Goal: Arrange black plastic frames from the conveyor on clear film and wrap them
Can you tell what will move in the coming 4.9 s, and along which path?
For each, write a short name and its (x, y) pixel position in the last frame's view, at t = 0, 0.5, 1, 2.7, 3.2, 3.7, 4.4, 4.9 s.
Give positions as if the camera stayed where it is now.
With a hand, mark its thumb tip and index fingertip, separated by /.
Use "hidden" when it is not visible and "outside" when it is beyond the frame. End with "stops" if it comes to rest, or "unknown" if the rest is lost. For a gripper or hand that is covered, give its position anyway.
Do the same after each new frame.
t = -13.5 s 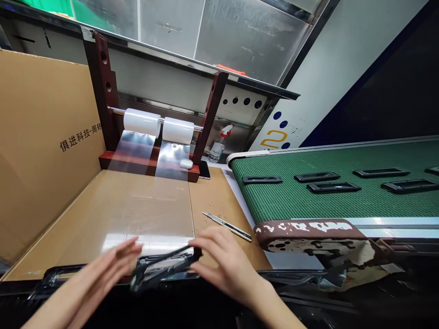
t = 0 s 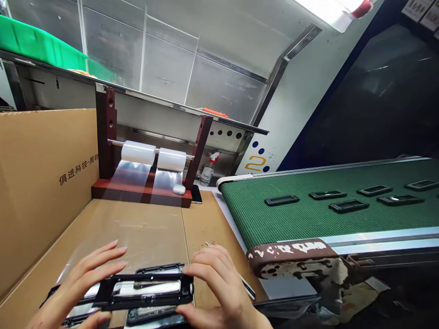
black plastic frame: (143, 290) (133, 301) (123, 313) outside hidden hidden hidden hidden
black plastic frame: (282, 199) (282, 199) (282, 199) (282, 199) (275, 202) (170, 246) (141, 280) (140, 281)

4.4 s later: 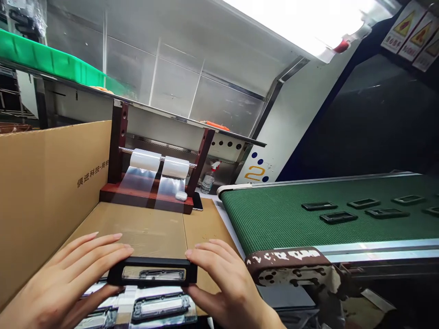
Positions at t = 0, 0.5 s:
right hand: (192, 279)/(188, 259) (185, 283)/(184, 258)

